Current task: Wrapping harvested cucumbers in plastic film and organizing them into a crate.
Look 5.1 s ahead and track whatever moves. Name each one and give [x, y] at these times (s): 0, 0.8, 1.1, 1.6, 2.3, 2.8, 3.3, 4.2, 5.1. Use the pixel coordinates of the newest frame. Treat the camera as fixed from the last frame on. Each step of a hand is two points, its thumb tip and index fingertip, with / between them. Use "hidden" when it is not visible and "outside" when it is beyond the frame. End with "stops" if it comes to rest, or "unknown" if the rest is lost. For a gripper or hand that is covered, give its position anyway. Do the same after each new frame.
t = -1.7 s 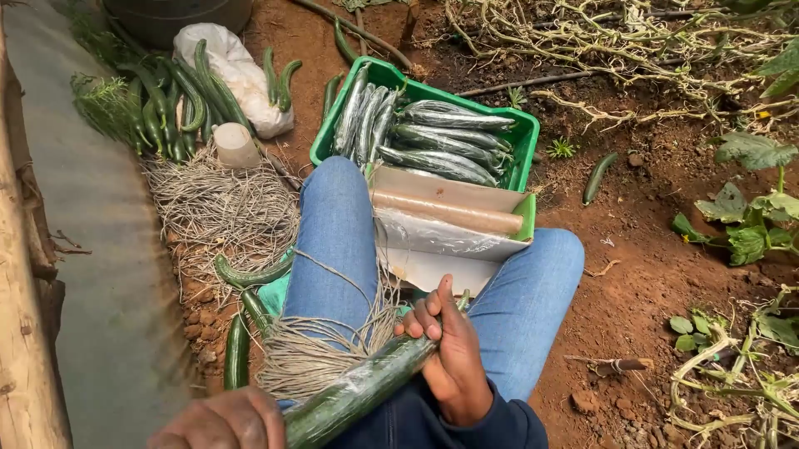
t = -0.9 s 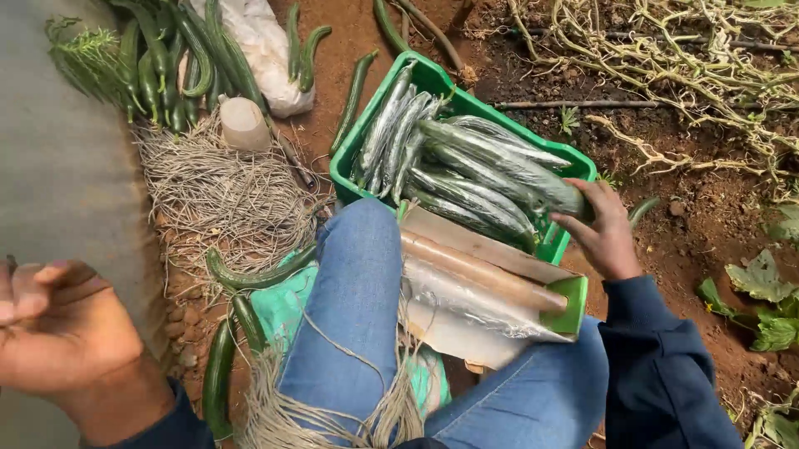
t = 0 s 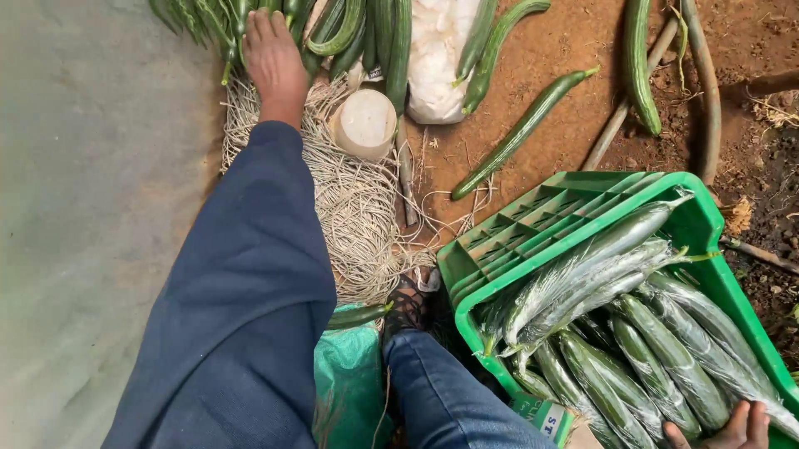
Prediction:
long straight ridged cucumber: hidden hidden [224, 154] hidden outside outside outside outside outside
left hand: [281, 51]/[280, 19] [269, 7]/[258, 13] [203, 300]/[258, 276] outside outside outside outside outside outside
right hand: [669, 420]/[751, 403] [670, 425]/[747, 400] outside unknown

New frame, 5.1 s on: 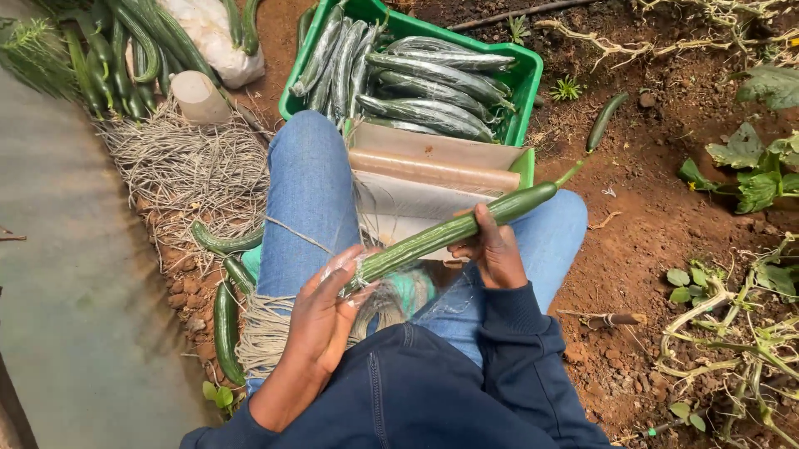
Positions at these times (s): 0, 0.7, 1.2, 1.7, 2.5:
long straight ridged cucumber: [449, 232] [448, 229] [408, 274] [375, 289] [343, 277]
clear plastic film: [393, 287] [429, 301] [390, 259] [363, 258] [356, 245]
left hand: [351, 268]/[360, 251] [348, 275]/[350, 249] [320, 283]/[328, 268] [285, 296]/[298, 299] [236, 305]/[238, 304]
right hand: [484, 211]/[469, 219] [538, 301]/[510, 315] [434, 272]/[423, 248] [422, 276]/[398, 281] [419, 262]/[419, 227]

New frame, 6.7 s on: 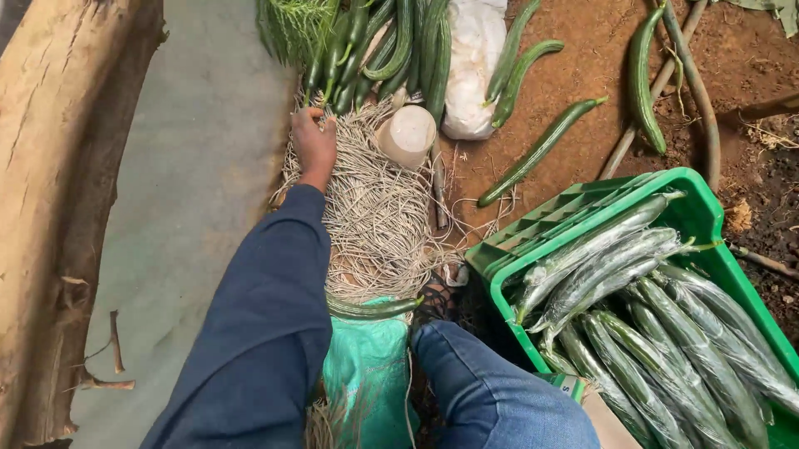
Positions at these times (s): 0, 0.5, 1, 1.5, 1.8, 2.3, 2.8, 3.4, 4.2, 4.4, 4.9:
curved cucumber with bulbous end: hidden [348, 14] [477, 365] outside outside outside outside outside outside outside outside
left hand: [334, 122]/[324, 117] [324, 54]/[333, 70] unknown

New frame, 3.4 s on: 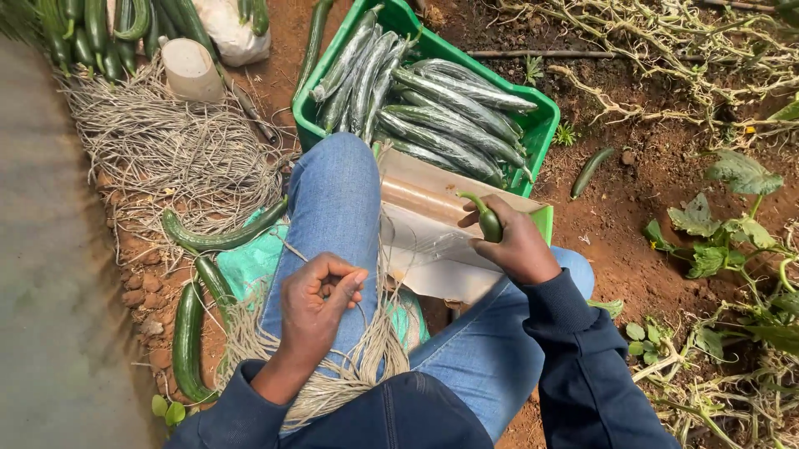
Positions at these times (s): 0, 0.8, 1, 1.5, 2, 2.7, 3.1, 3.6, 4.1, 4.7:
curved cucumber with bulbous end: [489, 224] [521, 386] [526, 396] [625, 406] [629, 404] [513, 264] [500, 275] [504, 269] [468, 266] [419, 320]
clear plastic film: [418, 249] [447, 322] [453, 340] [429, 338] [424, 327] [429, 352] [448, 339] [459, 353] [496, 385] [444, 315]
left hand: [360, 273]/[358, 276] [330, 332]/[332, 339] [336, 344]/[336, 352] [342, 360]/[335, 354] [345, 360]/[341, 352] [389, 344]/[387, 324] [417, 304]/[378, 271] [413, 301]/[417, 279] [386, 311]/[386, 274] [344, 340]/[352, 324]
right hand: [475, 242]/[466, 207] [509, 375]/[506, 373] [501, 379]/[509, 374] [703, 387]/[703, 399] [610, 407]/[638, 383] [538, 250]/[566, 245] [529, 244]/[527, 248] [495, 293]/[477, 281] [562, 380]/[526, 397] [437, 314]/[424, 294]

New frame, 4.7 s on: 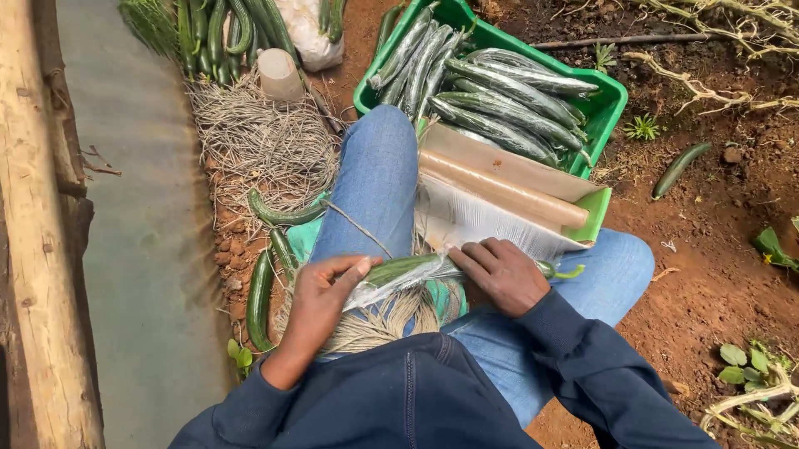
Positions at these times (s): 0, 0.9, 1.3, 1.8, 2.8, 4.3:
curved cucumber with bulbous end: [443, 266] [418, 288] [407, 296] [391, 298] [389, 306] [384, 258]
clear plastic film: [456, 243] [452, 232] [450, 235] [434, 253] [437, 242] [479, 216]
left hand: [368, 265]/[378, 255] [351, 264]/[352, 267] [348, 275]/[337, 277] [312, 253]/[308, 267] [326, 274]/[320, 284] [387, 260]/[374, 292]
right hand: [466, 270]/[454, 250] [472, 290]/[433, 266] [469, 293]/[432, 288] [436, 312]/[422, 287] [423, 314]/[378, 286] [477, 262]/[494, 267]

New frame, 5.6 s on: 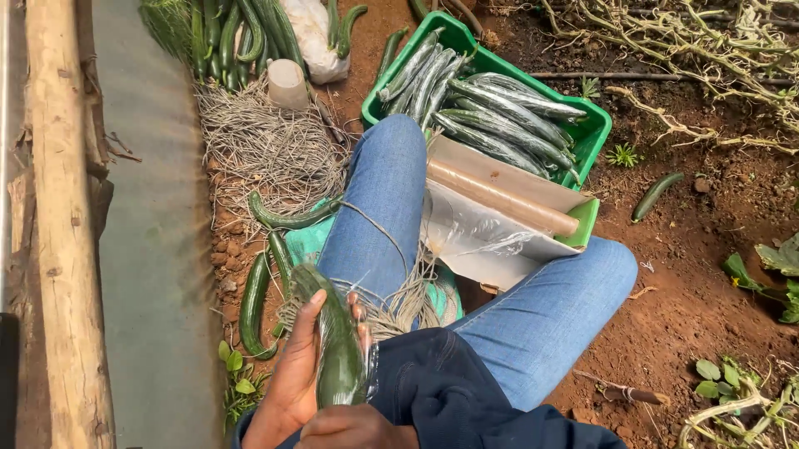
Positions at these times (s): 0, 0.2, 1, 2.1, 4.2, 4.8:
curved cucumber with bulbous end: [335, 343] [247, 355] [413, 258] [554, 65] [529, 88] [529, 88]
straight cucumber with long stem: hidden hidden hidden hidden outside [519, 254]
left hand: [319, 291]/[343, 300] [195, 309]/[213, 315] [337, 132]/[352, 178] [309, 110]/[323, 106] outside/[227, 8] [422, 248]/[438, 221]
right hand: outside [360, 448]/outside [439, 318]/[428, 317] [593, 120]/[607, 96] [539, 167]/[531, 133] [608, 277]/[611, 246]

